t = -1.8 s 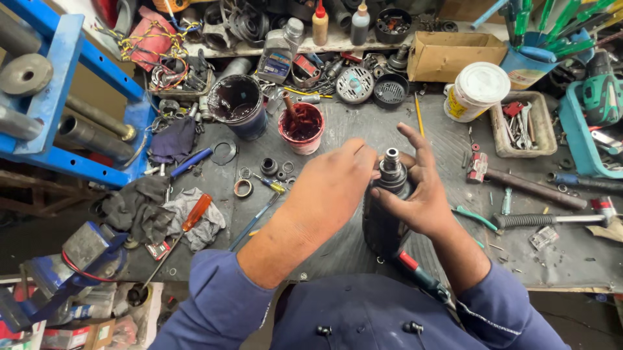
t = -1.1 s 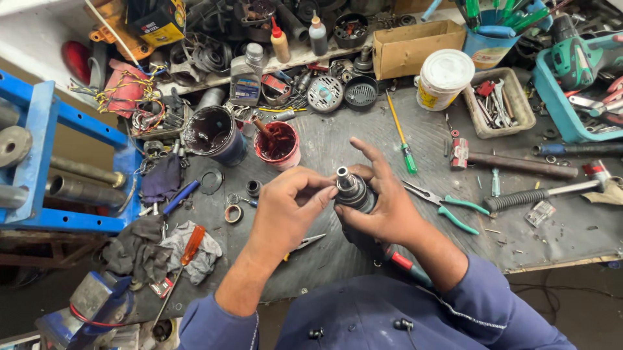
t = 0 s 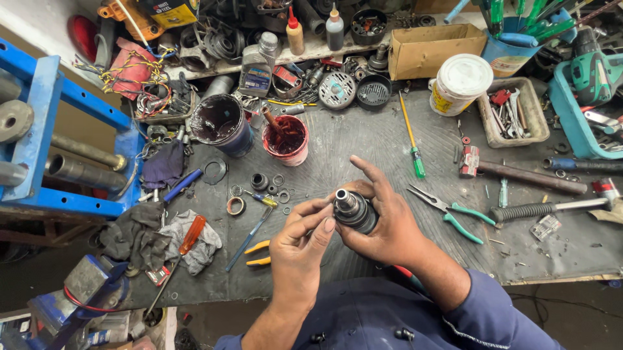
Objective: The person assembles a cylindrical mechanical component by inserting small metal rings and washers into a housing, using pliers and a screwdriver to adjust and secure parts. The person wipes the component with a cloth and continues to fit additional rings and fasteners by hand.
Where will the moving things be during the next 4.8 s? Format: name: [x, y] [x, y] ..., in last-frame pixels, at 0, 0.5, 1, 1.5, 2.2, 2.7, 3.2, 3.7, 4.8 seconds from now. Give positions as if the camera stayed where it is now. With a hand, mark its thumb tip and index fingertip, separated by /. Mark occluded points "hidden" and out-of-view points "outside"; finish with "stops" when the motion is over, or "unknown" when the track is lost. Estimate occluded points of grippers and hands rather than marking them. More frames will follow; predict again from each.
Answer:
rotary hammer drill: [358, 214] [351, 217] [357, 206] [355, 221] [300, 235] [260, 265] [229, 286] [236, 280] [241, 285]
yellow-handled long-nose pliers: [263, 253] [263, 253] [263, 253] [263, 253] [198, 264] [67, 258] [59, 264] [95, 251] [130, 253]
left hand: [331, 224]/[333, 209] [318, 222]/[326, 206] [326, 217]/[334, 205] [293, 241]/[290, 215] [231, 271]/[227, 257] [154, 245]/[158, 223] [159, 217]/[163, 197] [165, 217]/[172, 198] [167, 221]/[166, 211]
right hand: [338, 229]/[355, 156] [335, 232]/[348, 161] [332, 219]/[358, 181] [337, 220]/[355, 189] [285, 240]/[295, 208] [239, 261]/[254, 238] [191, 285]/[219, 265] [202, 279]/[229, 258] [212, 282]/[234, 264]

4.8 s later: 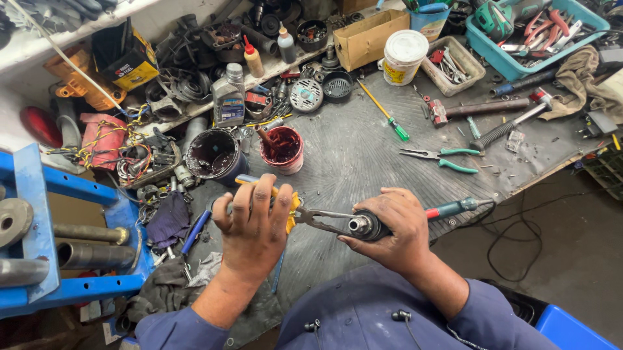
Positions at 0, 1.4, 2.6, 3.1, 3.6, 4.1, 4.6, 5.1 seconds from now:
rotary hammer drill: [373, 225] [412, 218] [465, 218] [476, 207] [476, 201] [465, 191] [454, 181] [432, 181]
yellow-handled long-nose pliers: [296, 213] [354, 213] stops
left hand: [284, 198]/[285, 185] [336, 188]/[326, 180] [472, 213]/[468, 208] [481, 206]/[474, 205] [475, 201]/[468, 203] [441, 197]/[465, 182] [397, 188]/[408, 176] [380, 244]/[367, 218]
right hand: [342, 237]/[358, 210] [393, 235]/[391, 198] [456, 237]/[450, 199] [468, 228]/[460, 186] [471, 223]/[460, 180] [459, 213]/[451, 170] [447, 199]/[440, 161] [420, 198]/[413, 166]

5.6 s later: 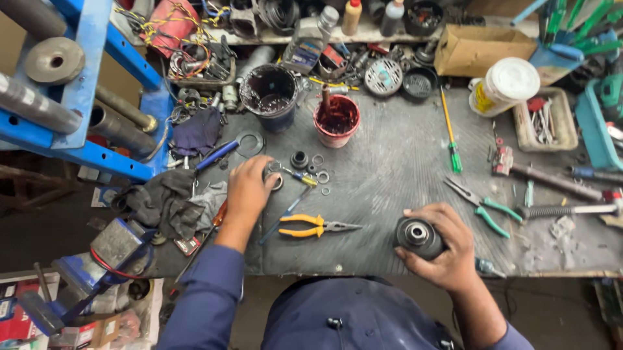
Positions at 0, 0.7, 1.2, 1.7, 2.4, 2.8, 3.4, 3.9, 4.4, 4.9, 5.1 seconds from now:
rotary hammer drill: [421, 238] [415, 265] [442, 242] [458, 242] [463, 224] [458, 212] [466, 212] [460, 223] [464, 218] [464, 214] [462, 212]
coiled metal spring ring: [274, 166] [385, 254] [402, 231] hidden hidden hidden hidden hidden hidden hidden hidden
dark metal washer ring: [317, 159] [317, 159] [317, 159] [317, 159] [317, 159] [324, 158] [338, 164] [396, 218] [399, 214] [402, 208] [399, 205]
left hand: [280, 174]/[271, 157] [394, 287]/[403, 238] [432, 253]/[447, 188] [435, 236]/[396, 185] [348, 169]/[340, 157] [344, 153]/[338, 152] [370, 156]/[368, 153] [453, 206]/[484, 199] [473, 222]/[463, 195] [469, 222]/[468, 193] [481, 210]/[463, 190]
right hand: [400, 248]/[410, 214] [394, 275]/[404, 237] [416, 254]/[433, 213] [453, 225]/[442, 209] [460, 206]/[438, 201] [444, 202]/[441, 186] [438, 210]/[446, 192] [435, 223]/[448, 203] [440, 223]/[449, 197] [439, 215]/[452, 191] [441, 215]/[451, 191]

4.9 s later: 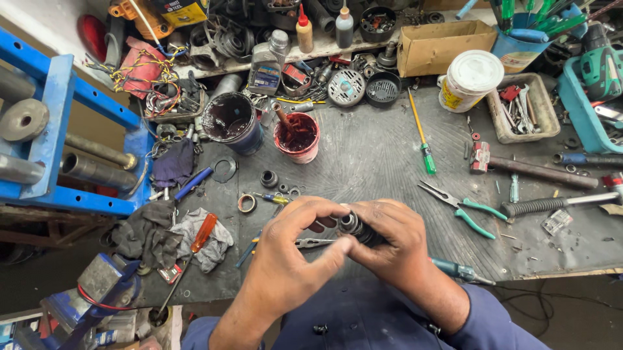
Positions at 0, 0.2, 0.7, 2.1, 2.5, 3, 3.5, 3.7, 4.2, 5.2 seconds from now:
rotary hammer drill: [364, 231] [363, 229] [367, 227] [365, 228] [365, 227] [361, 214] [364, 220] [366, 221] [363, 222] [374, 219]
dark metal washer ring: [349, 223] [343, 222] [362, 215] [345, 219] [339, 211] hidden hidden hidden hidden hidden
left hand: [346, 244]/[342, 212] [360, 230]/[341, 209] [354, 233]/[331, 187] [338, 224]/[312, 159] [338, 221]/[302, 158] [283, 198]/[275, 187] [287, 194]/[290, 188] [287, 190]/[289, 190] [294, 196]/[289, 192] [357, 222]/[355, 209]
right hand: [340, 235]/[349, 208] [344, 234]/[348, 208] [345, 231]/[351, 205] [339, 240]/[354, 205] [340, 227]/[356, 208] [339, 209]/[358, 201] [342, 213]/[360, 205] [344, 219]/[363, 207] [341, 222]/[360, 212] [351, 221]/[371, 205]

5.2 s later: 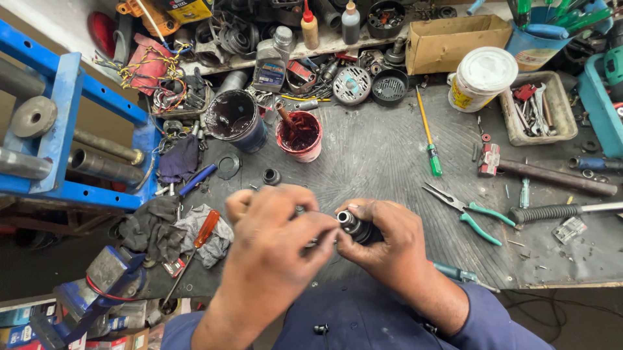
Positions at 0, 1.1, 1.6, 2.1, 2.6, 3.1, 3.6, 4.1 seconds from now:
rotary hammer drill: [360, 229] [354, 235] [349, 238] [337, 249] [324, 266] [318, 272] [330, 264] [360, 232]
small black rubber cap ring: [286, 190] [286, 190] [286, 190] [286, 190] [286, 190] [274, 210] [285, 214] [285, 214]
left hand: [336, 236]/[333, 224] [300, 204]/[291, 195] [323, 228]/[323, 212] [217, 266]/[185, 177] [241, 212]/[231, 183] [238, 225]/[231, 192] [243, 200]/[242, 183] [267, 178]/[249, 147]
right hand: [337, 231]/[358, 216] [318, 246]/[338, 218] [306, 266]/[340, 204] [298, 254]/[309, 226] [271, 266]/[279, 248] [263, 277]/[270, 260] [276, 274]/[289, 249] [322, 247]/[344, 197]

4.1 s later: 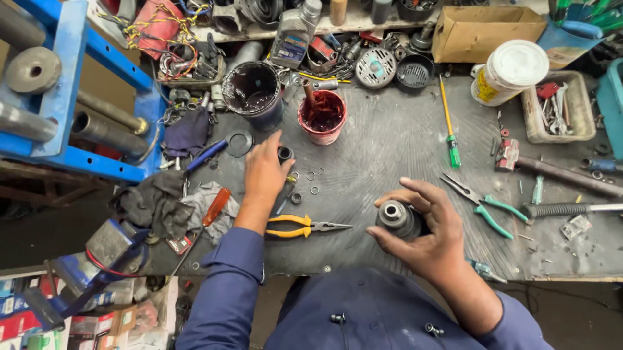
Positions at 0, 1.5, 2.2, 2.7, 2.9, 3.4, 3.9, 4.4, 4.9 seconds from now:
rotary hammer drill: [401, 220] [403, 232] [411, 193] [428, 210] stops
black cylindrical chuck sleeve: [284, 154] [290, 198] [306, 210] [337, 224] [359, 234] [364, 236] [360, 229] [337, 252] [337, 256]
left hand: [296, 159]/[281, 125] [290, 215]/[240, 182] [308, 232]/[257, 192] [340, 244]/[303, 199] [359, 250]/[339, 226] [356, 256]/[350, 246] [321, 250]/[314, 248] [227, 236]/[217, 221] [246, 181]/[247, 176]
right hand: [372, 232]/[406, 182] [415, 268]/[382, 208] [394, 223]/[397, 175] [373, 237]/[372, 191] [379, 225]/[352, 223] [373, 231]/[351, 235] [359, 243]/[346, 223] [305, 279]/[309, 244] [294, 273]/[302, 247]

